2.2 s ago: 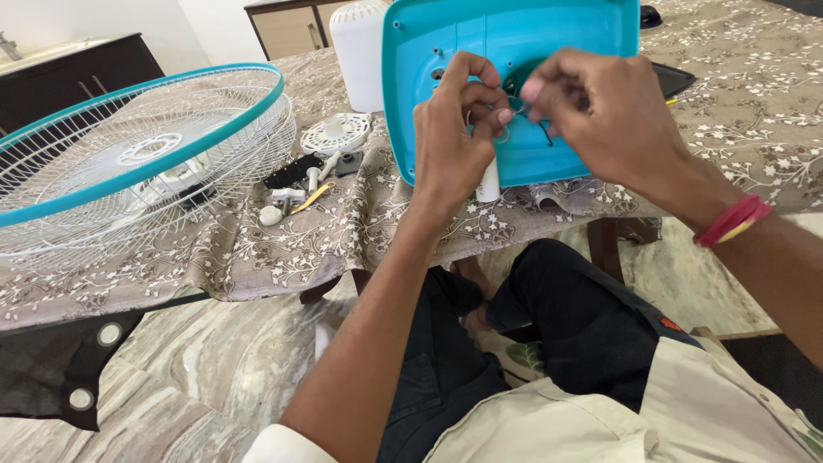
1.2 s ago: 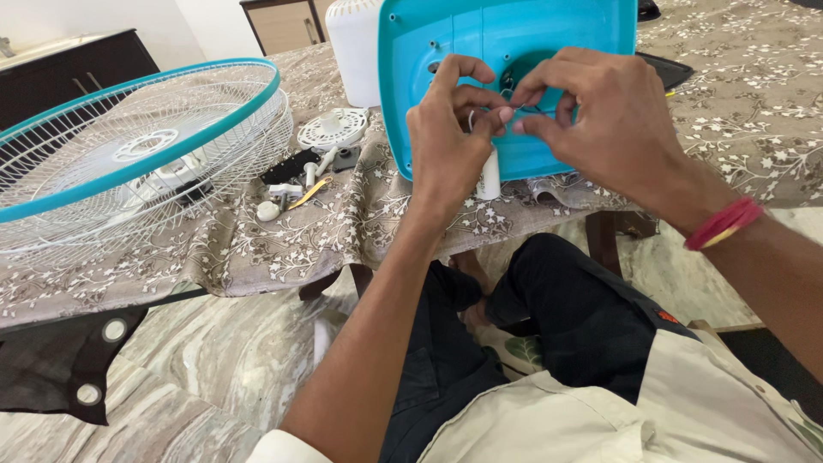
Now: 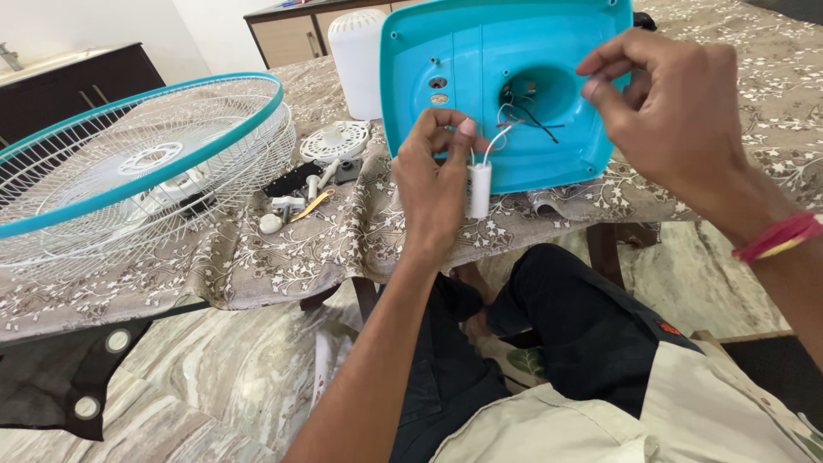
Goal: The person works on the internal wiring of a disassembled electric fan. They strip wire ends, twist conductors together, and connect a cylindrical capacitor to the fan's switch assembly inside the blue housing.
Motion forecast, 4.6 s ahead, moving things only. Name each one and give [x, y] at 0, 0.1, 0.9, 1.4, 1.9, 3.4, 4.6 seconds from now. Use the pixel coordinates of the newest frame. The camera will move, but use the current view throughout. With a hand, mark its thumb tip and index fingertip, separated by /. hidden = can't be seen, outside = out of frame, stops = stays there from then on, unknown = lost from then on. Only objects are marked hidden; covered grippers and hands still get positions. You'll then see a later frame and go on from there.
left hand: [472, 122]/[469, 125] [479, 122]/[473, 123] [485, 105]/[482, 102] [502, 108]/[492, 104] [500, 107]/[497, 104] [502, 112]/[509, 113] [526, 130]/[520, 124]
right hand: [593, 90]/[589, 75] [583, 117]/[579, 92] [545, 78]/[545, 75] [517, 103]/[534, 92] [519, 107]/[528, 89] [524, 109]/[516, 79] [536, 130]/[544, 117]

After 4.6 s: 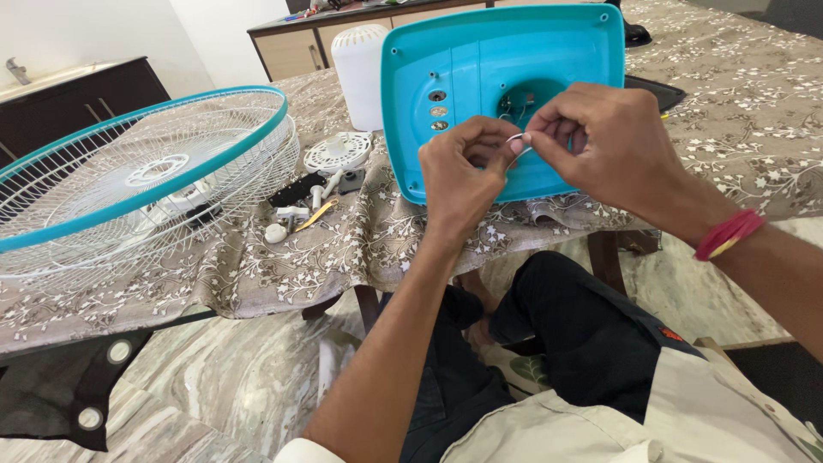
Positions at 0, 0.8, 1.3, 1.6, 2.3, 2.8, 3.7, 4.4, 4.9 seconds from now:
thin fan wires: [519, 131] [519, 133] [517, 133] [513, 131] [513, 132] [513, 125] [512, 128] [503, 127] [514, 127]
left hand: [522, 139]/[516, 133] [517, 136]/[514, 130] [515, 134]/[510, 134] [509, 137]/[505, 137] [512, 137]/[508, 133] [502, 131]/[499, 125] stops
right hand: [532, 139]/[539, 126] [529, 140]/[533, 128] [532, 142]/[531, 126] [527, 134]/[524, 120] [529, 137]/[529, 132] [532, 111]/[536, 102] [526, 100]/[538, 137] [512, 126]/[515, 109] [533, 96]/[541, 108]

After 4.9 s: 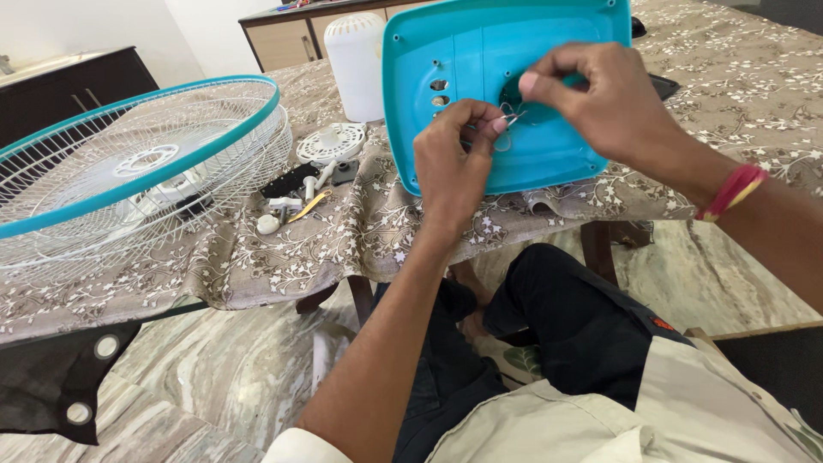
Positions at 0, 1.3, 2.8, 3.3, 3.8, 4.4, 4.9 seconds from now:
white cylindrical capacitor: hidden hidden [483, 172] [492, 173] [521, 152] [547, 132] [542, 132]
thin fan wires: [511, 120] [504, 121] [501, 119] [498, 114] [492, 110] [496, 121] [489, 119]
left hand: [502, 121]/[495, 115] [496, 111]/[491, 112] [459, 98]/[468, 108] [465, 99]/[470, 108] [462, 102]/[469, 105] [468, 109]/[474, 110] [457, 105]/[462, 112]
right hand: [531, 88]/[538, 101] [517, 128]/[520, 116] [537, 156]/[550, 154] [518, 145]/[553, 93] [512, 167]/[558, 99] [532, 149]/[540, 113] [524, 149]/[535, 113]

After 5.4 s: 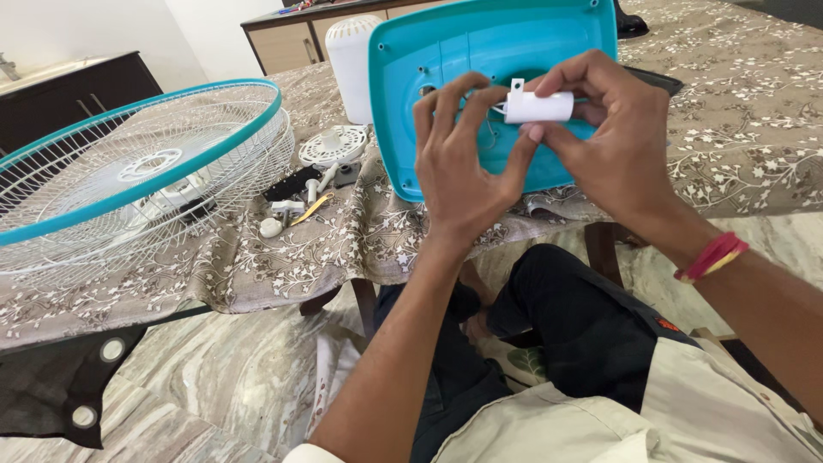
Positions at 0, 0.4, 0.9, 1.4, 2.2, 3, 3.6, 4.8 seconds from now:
blue fan base housing: [494, 96] [494, 96] [493, 91] [507, 100] [534, 92] [634, 65] [631, 74] [550, 108]
white cylindrical capacitor: [539, 107] [500, 86] [487, 80] [520, 85] [551, 102] [698, 98] [660, 160] [613, 207]
thin fan wires: [492, 127] [495, 133] [493, 120] [507, 126] hidden hidden [632, 76] [556, 124]
left hand: [531, 127]/[503, 98] [486, 102]/[464, 98] [479, 95]/[461, 83] [503, 92]/[490, 74] [528, 105]/[519, 79] [651, 112]/[672, 69] [627, 142]/[655, 114] [408, 66]/[421, 71]
right hand: [522, 121]/[540, 88] [529, 113]/[526, 88] [505, 117]/[511, 104] [524, 112]/[518, 105] [547, 85]/[545, 73] [654, 45]/[652, 49] [642, 49]/[643, 51] [576, 54]/[575, 60]

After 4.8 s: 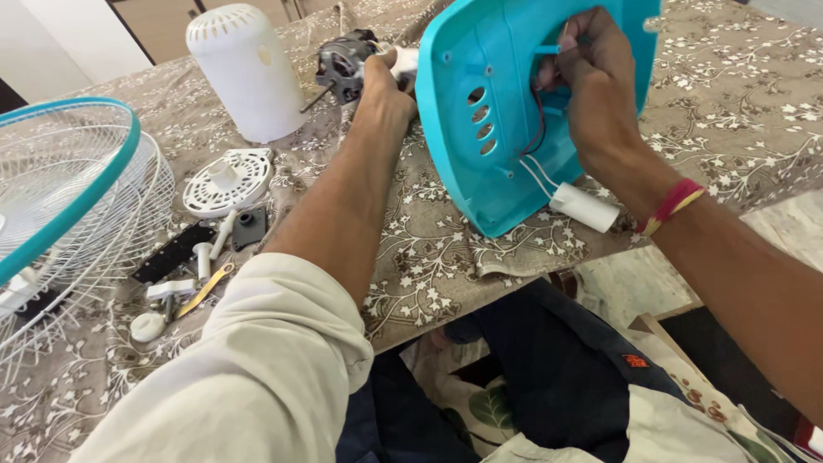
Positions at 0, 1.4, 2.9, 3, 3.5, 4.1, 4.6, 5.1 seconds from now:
blue fan base housing: [534, 96] [523, 102] [514, 103] [518, 102] [530, 89] [553, 96] [585, 91] [577, 91]
black switch assembly with white buttons: [172, 255] [172, 255] [172, 255] [172, 255] [172, 255] [172, 255] [278, 196] [311, 177]
thin fan wires: [540, 113] [548, 109] [531, 120] [532, 120] [534, 126] [555, 141] [578, 142] [570, 141]
left hand: [391, 51]/[405, 55] [346, 45]/[401, 25] [389, 50]/[402, 67] [378, 44]/[388, 65] [449, 91]/[466, 25] [441, 124]/[440, 114] [303, 186]/[306, 171] [286, 193]/[295, 194]
right hand: [560, 37]/[559, 43] [573, 2]/[564, 18] [550, 37]/[549, 43] [564, 27]/[559, 35] [530, 88]/[534, 89] [540, 88]/[536, 84] [564, 84]/[560, 85] [560, 86]/[555, 84]

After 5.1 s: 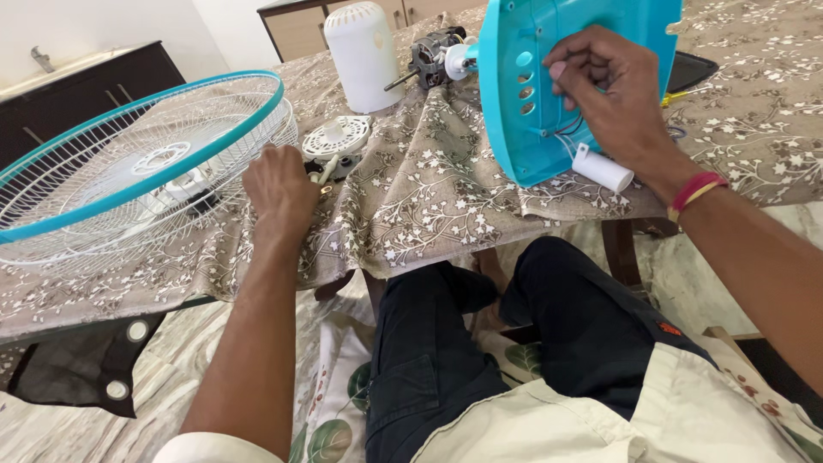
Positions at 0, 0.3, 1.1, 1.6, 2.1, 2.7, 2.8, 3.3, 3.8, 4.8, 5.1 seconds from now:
blue fan base housing: [576, 72] [575, 71] [554, 56] [545, 62] [536, 68] [528, 68] [528, 68] [527, 68] [500, 72] [493, 79] [492, 77]
black switch assembly with white buttons: [310, 168] [333, 125] [529, 66] [511, 53] [505, 72] [493, 75] [493, 75] [495, 77] [445, 79] [443, 88] [444, 89]
thin fan wires: [570, 125] [569, 122] hidden hidden hidden [537, 108] [537, 108] [538, 109] [511, 126] [501, 132] [500, 131]
left hand: [286, 185]/[295, 185] [323, 128]/[320, 112] [566, 55]/[499, 32] [537, 68]/[486, 41] [528, 61]/[500, 74] [519, 65]/[493, 75] [518, 67]/[495, 77] [517, 67]/[494, 76] [463, 71]/[451, 84] [457, 80]/[466, 101] [458, 81]/[462, 88]
right hand: [558, 67]/[553, 65] [554, 68]/[552, 64] [550, 51]/[551, 40] [535, 49]/[544, 46] [526, 63]/[527, 51] [523, 69]/[517, 58] [524, 70]/[518, 58] [522, 71]/[516, 62] [484, 74]/[497, 60] [471, 81]/[487, 58] [469, 80]/[486, 56]

